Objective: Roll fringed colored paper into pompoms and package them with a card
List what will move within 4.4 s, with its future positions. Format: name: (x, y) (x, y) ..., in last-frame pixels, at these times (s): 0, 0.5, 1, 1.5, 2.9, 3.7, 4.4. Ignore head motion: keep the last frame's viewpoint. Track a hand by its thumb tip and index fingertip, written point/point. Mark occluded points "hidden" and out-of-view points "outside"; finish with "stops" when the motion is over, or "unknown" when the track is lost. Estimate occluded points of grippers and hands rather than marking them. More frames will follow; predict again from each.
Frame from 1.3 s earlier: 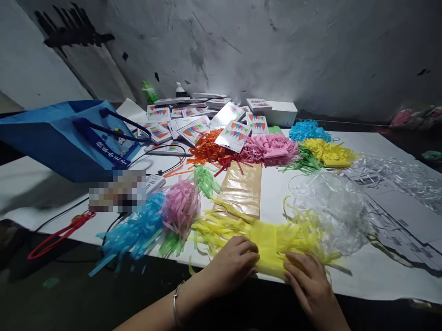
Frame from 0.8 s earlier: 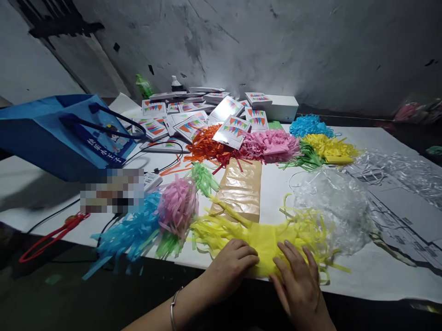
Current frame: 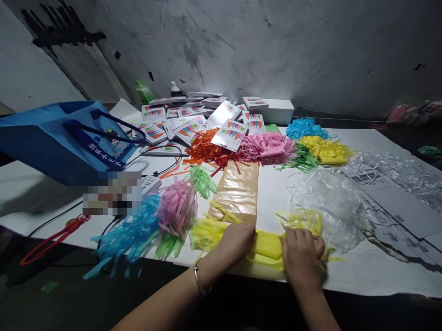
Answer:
yellow fringed paper: (267, 246) (264, 245) (261, 251) (263, 248) (263, 255) (262, 251) (264, 257)
left hand: (253, 234)/(252, 239) (255, 235)/(261, 226) (250, 259)/(255, 262) (252, 241)/(249, 246) (255, 258)/(251, 262) (256, 257)/(255, 258) (256, 260)/(253, 262)
right hand: (287, 235)/(284, 230) (276, 252)/(266, 246) (275, 266)/(266, 258) (275, 246)/(272, 244) (277, 266)/(271, 264) (271, 258)/(265, 260) (278, 266)/(274, 272)

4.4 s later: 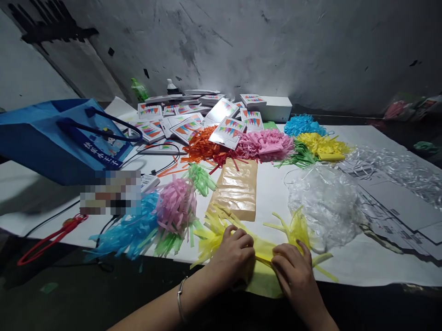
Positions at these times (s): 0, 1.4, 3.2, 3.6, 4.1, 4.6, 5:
yellow fringed paper: (263, 252) (264, 245) (332, 274) (329, 271) (325, 268) (322, 265) (310, 284)
left hand: (255, 255)/(253, 257) (261, 251)/(258, 256) (371, 267)/(349, 269) (327, 208)/(331, 212) (343, 212)/(339, 213) (345, 249)/(331, 252) (331, 271)/(324, 273)
right hand: (276, 260)/(273, 266) (271, 254)/(266, 258) unknown

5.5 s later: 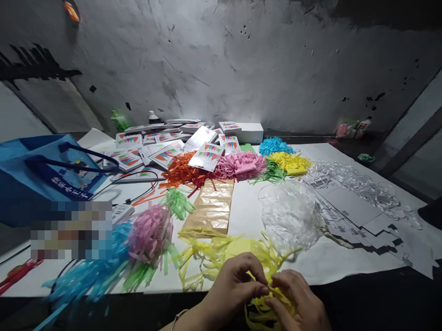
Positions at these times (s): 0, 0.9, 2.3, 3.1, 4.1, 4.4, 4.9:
yellow fringed paper: (266, 299) (125, 259) stops
yellow fringed paper: (235, 251) (239, 260) (238, 258) (225, 264) (239, 280) (242, 284) (240, 287)
left hand: (268, 294)/(266, 289) (219, 277)/(224, 259) (226, 254)/(227, 260) (197, 256)/(211, 244) (232, 286)/(233, 286) (229, 278)/(229, 284) (230, 284)/(231, 293)
right hand: (273, 295)/(269, 292) (243, 290)/(232, 274) (247, 254)/(245, 257) (237, 285)/(233, 273) (251, 291)/(242, 286) (256, 283)/(254, 284) (252, 290)/(247, 292)

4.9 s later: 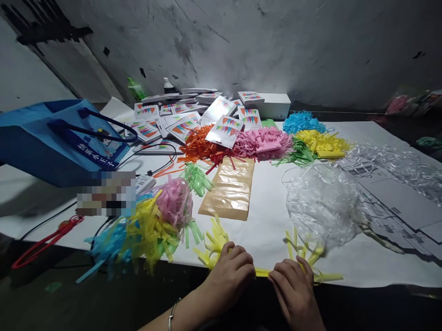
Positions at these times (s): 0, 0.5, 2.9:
yellow fringed paper: (262, 273) (261, 269) (333, 253)
left hand: (252, 268)/(253, 275) (251, 263)/(253, 267) (339, 248)/(327, 249)
right hand: (276, 278)/(270, 279) (271, 277)/(262, 273) (336, 253)/(328, 254)

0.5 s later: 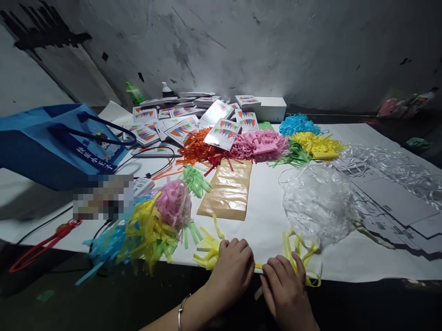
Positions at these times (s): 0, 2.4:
yellow fringed paper: (259, 267) (326, 248)
left hand: (249, 261)/(251, 266) (330, 242)/(320, 244)
right hand: (268, 274)/(260, 270) (329, 248)/(321, 249)

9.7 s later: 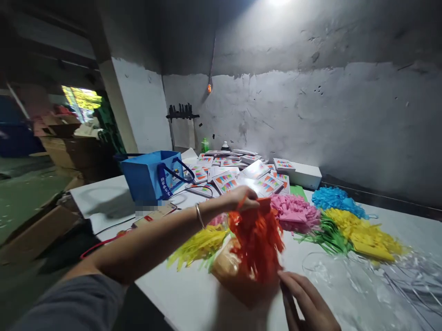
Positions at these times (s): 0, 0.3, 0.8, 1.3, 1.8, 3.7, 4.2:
stack of orange fringed paper: (256, 234) (283, 283) (275, 264) (273, 259) (270, 276) (227, 180) (227, 180)
orange fringed paper sheet: hidden hidden hidden hidden hidden (241, 189) (254, 216)
left hand: (256, 205)/(254, 208) (283, 252)/(281, 250) (270, 239)/(269, 248) (280, 255)/(281, 245) (273, 261)/(282, 261) (242, 187)/(241, 186) (250, 207)/(250, 207)
right hand: (285, 286)/(276, 270) (272, 279)/(275, 268) (280, 281)/(278, 273) (277, 259)/(277, 254) (284, 260)/(277, 249) unknown

